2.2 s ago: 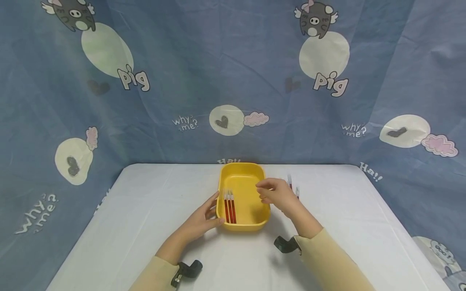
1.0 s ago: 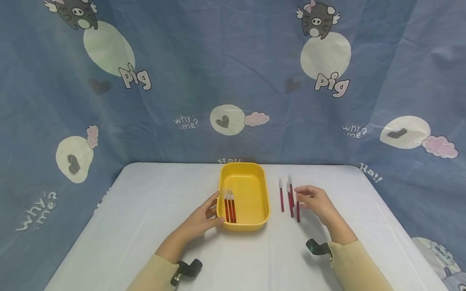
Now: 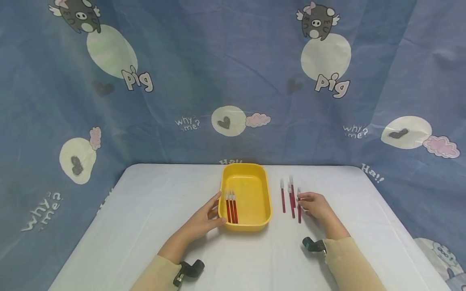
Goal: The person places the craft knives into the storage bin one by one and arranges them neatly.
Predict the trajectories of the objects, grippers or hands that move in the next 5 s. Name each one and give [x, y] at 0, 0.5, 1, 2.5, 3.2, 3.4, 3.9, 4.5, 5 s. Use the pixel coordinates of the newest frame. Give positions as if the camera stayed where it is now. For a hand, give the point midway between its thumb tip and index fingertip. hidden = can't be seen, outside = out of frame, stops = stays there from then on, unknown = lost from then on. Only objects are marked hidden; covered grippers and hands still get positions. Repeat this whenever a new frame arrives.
red craft knife with clear cap: [299, 206] [299, 206] [298, 205] [295, 197] [275, 191] [268, 191] [256, 192] [243, 195] [239, 203]
right hand: [291, 199] [290, 200] [291, 199] [287, 190] [267, 184] [260, 184] [248, 186] [235, 190] [231, 198]

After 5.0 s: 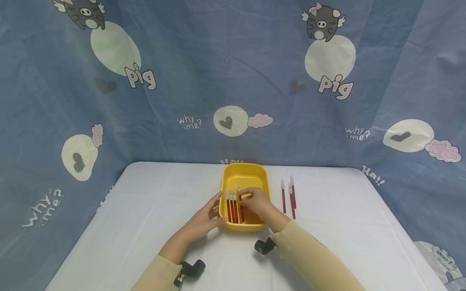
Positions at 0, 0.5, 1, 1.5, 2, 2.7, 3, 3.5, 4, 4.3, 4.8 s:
right hand: [232, 198] [232, 202] [232, 201] [234, 203] [235, 195] [251, 187] [262, 187] [280, 186] [289, 184] stops

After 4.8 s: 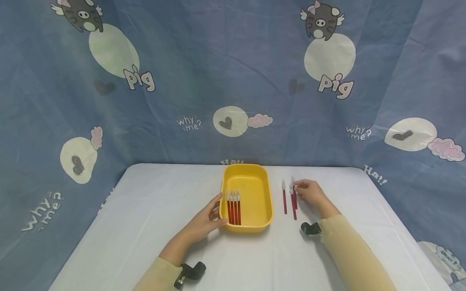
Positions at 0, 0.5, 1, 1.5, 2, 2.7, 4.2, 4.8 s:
red craft knife with clear cap: [295, 193] [296, 194] [297, 195] [299, 196] [302, 198] [292, 197] [246, 199] [243, 206]
right hand: [287, 186] [287, 188] [288, 189] [291, 190] [293, 192] [285, 189] [238, 192] [236, 199]

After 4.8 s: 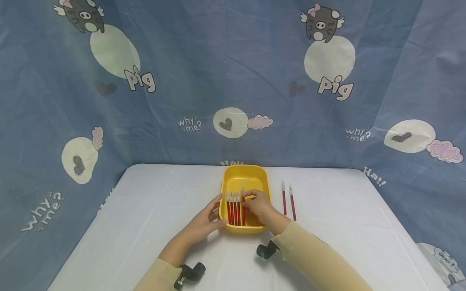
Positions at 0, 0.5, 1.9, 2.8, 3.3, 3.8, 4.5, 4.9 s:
right hand: [236, 200] [236, 201] [240, 191] [274, 187] [283, 191] [285, 195] [282, 197] [283, 198]

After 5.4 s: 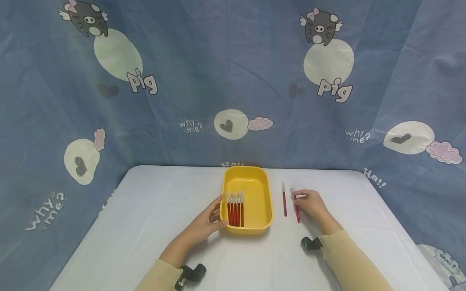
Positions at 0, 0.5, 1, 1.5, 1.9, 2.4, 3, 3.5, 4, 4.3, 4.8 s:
red craft knife with clear cap: [296, 205] [297, 203] [293, 198] [281, 197] [267, 195] [254, 196] [248, 203] [248, 204] [247, 207] stops
right hand: [286, 198] [288, 197] [285, 191] [272, 189] [259, 189] [247, 189] [241, 194] [242, 195] [241, 198] stops

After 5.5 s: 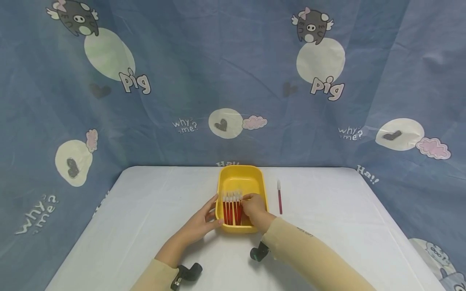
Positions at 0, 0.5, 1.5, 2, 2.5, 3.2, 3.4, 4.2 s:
red craft knife with clear cap: [240, 208] [242, 208] [256, 209] stops
right hand: [235, 199] [235, 197] [264, 179] [272, 187] [270, 191] [271, 194] [271, 193] [274, 190]

